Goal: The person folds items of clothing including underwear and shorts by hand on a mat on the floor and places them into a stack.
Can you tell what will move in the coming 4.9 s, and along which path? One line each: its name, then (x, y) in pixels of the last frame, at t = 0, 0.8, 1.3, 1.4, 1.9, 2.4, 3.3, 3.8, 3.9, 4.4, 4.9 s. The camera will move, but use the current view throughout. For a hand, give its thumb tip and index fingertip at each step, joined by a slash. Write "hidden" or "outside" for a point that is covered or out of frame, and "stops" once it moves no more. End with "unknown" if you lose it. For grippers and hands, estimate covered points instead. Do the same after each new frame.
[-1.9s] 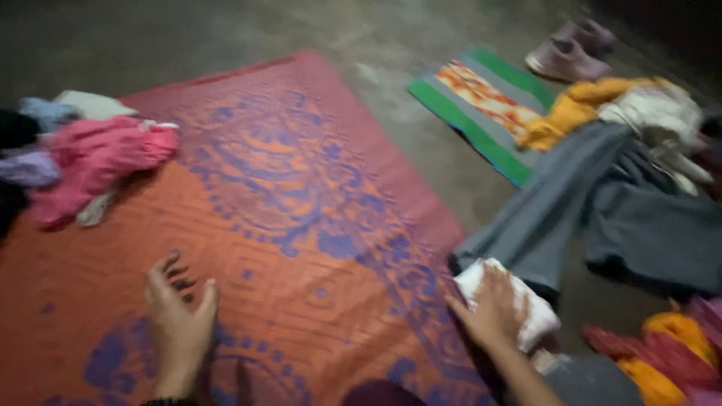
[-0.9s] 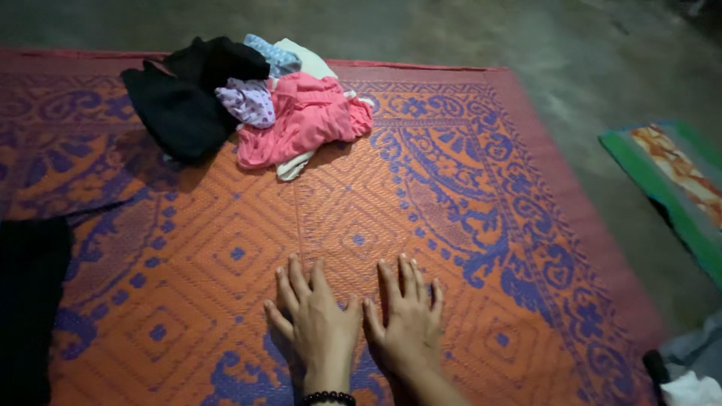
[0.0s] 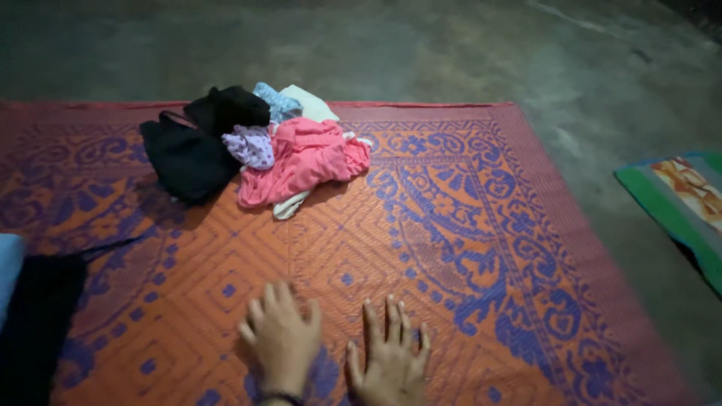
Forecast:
lavender floral underwear: (249, 147) (265, 155) (305, 277) (320, 315) (348, 311) (350, 294) (347, 264) (323, 275) (324, 279) (330, 295) (361, 315)
left hand: (313, 302)/(283, 288) (260, 163)/(246, 157) (239, 279)/(286, 262) (287, 334)/(281, 295) (330, 327)/(320, 309) (352, 335)/(340, 289) (348, 319)/(341, 298) (280, 303)/(278, 285) (287, 306)/(281, 280) (256, 336)/(264, 302) (254, 341)/(226, 314)
right hand: (352, 346)/(372, 298) (348, 343)/(367, 299) (347, 349)/(369, 307) (352, 353)/(372, 308) (360, 358)/(384, 314) (372, 315)/(391, 291) (376, 296)/(372, 281) (365, 305)/(381, 289) (350, 315)/(372, 287) (408, 313)/(406, 294) (461, 301)/(464, 285)

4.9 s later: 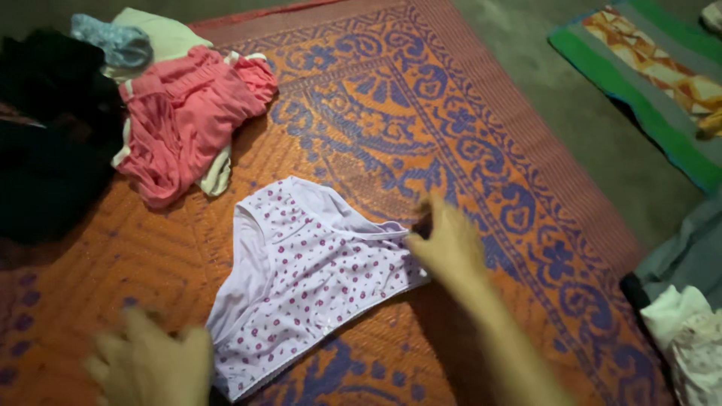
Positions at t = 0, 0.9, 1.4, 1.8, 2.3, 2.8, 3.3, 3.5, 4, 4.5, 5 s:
lavender floral underwear: (302, 282) (317, 274) (317, 274) (317, 274) (302, 264) (263, 276) (259, 279) (264, 277) (286, 257) (298, 253) (295, 256)
left hand: (187, 338)/(140, 319) (307, 288)/(286, 244) (319, 254)/(292, 214) (289, 223)/(263, 183) (245, 340)/(165, 330) (227, 357)/(204, 375) (236, 354)/(211, 338) (232, 339)/(212, 317) (247, 266)/(266, 260) (327, 315)/(319, 280) (338, 284)/(325, 272)
right hand: (419, 232)/(420, 213) (310, 287)/(299, 243) (335, 260)/(339, 218) (358, 254)/(372, 202) (376, 247)/(385, 231) (283, 329)/(279, 310) (277, 306)/(281, 253) (279, 301)/(283, 249) (292, 275)/(294, 256) (340, 298)/(371, 273) (351, 289)/(366, 269)

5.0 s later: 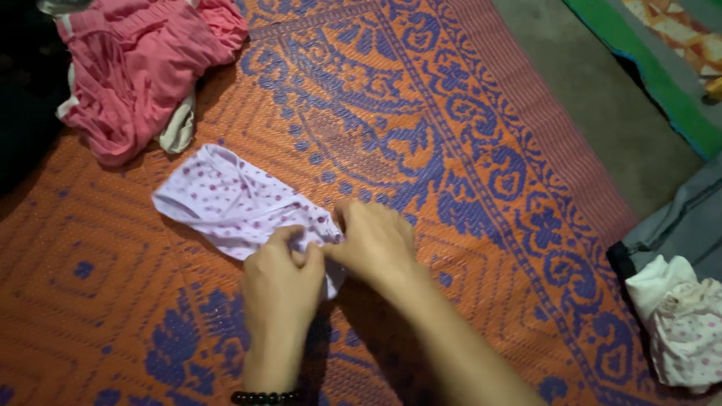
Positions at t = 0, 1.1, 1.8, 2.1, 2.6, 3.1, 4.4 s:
lavender floral underwear: (248, 212) (257, 231) (331, 201) (332, 204) (330, 205) (314, 218) outside
left hand: (310, 243)/(297, 231) (201, 256)/(192, 239) (321, 239)/(311, 204) (327, 253)/(312, 204) (327, 247)/(293, 191) (279, 241)/(236, 249) (548, 316)/(526, 278)
right hand: (326, 249)/(343, 227) (258, 220)/(279, 176) (356, 191)/(368, 172) (351, 190)/(378, 153) (326, 202)/(338, 161) (331, 210)/(342, 184) (596, 315)/(591, 281)

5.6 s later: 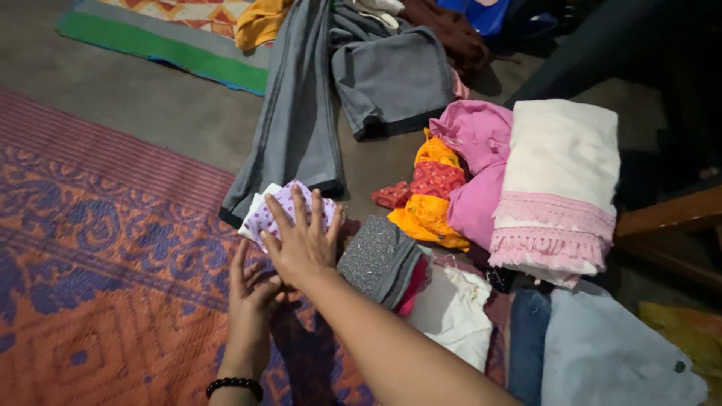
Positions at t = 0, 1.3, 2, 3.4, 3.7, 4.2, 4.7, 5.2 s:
left hand: (274, 282)/(243, 244) outside outside outside outside outside outside outside
right hand: (263, 236)/(270, 196) outside outside outside outside (32, 289)/(28, 290) (46, 278)/(57, 265) outside

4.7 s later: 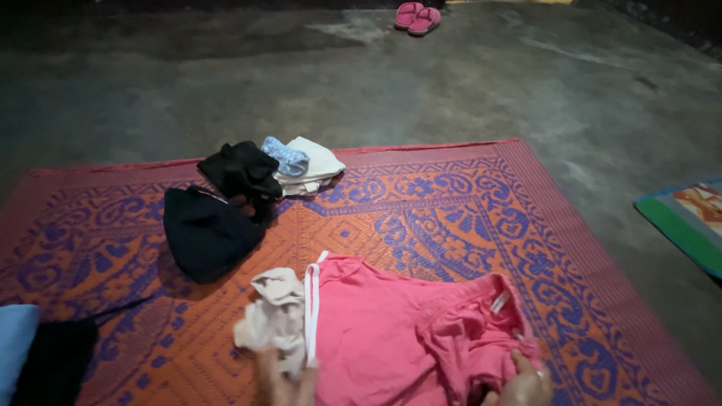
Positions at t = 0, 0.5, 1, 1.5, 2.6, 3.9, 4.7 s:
pink shorts with white trim: (412, 338) (387, 343) (370, 329) (430, 348) hidden hidden hidden
crumpled cream garment: (274, 319) (231, 318) stops
left hand: (312, 366)/(286, 342) (280, 361)/(240, 346) (340, 370)/(323, 345) (346, 365)/(329, 340) unknown
right hand: (516, 353)/(521, 349) (444, 329)/(458, 312) (400, 388)/(392, 355) (498, 345)/(483, 324) unknown

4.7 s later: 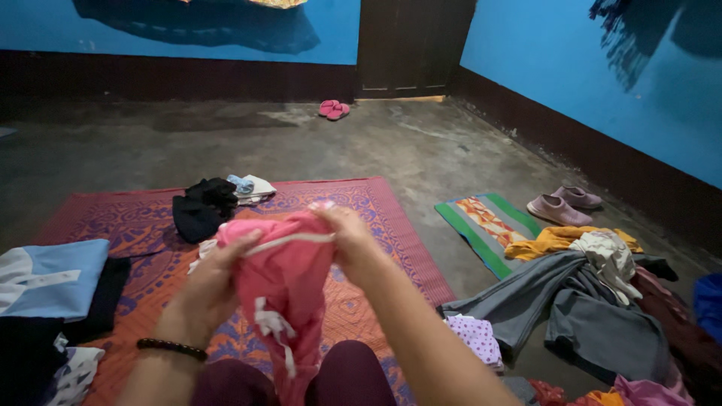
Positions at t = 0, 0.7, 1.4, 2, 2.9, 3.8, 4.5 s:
pink shorts with white trim: (282, 288) (272, 251) (313, 282) (277, 291) (286, 285) (276, 261) (278, 290)
left hand: (252, 232)/(270, 227) (199, 189)/(239, 181) (217, 280)/(220, 278) (296, 243)/(294, 234) (284, 240)/(292, 223) (202, 209)/(212, 218) (226, 226)/(258, 227)
right hand: (311, 210)/(306, 218) (318, 235)/(310, 230) (376, 176)/(372, 179) (295, 246)/(300, 225) (302, 229)/(295, 219) (301, 213)/(301, 215) (307, 221)/(298, 228)

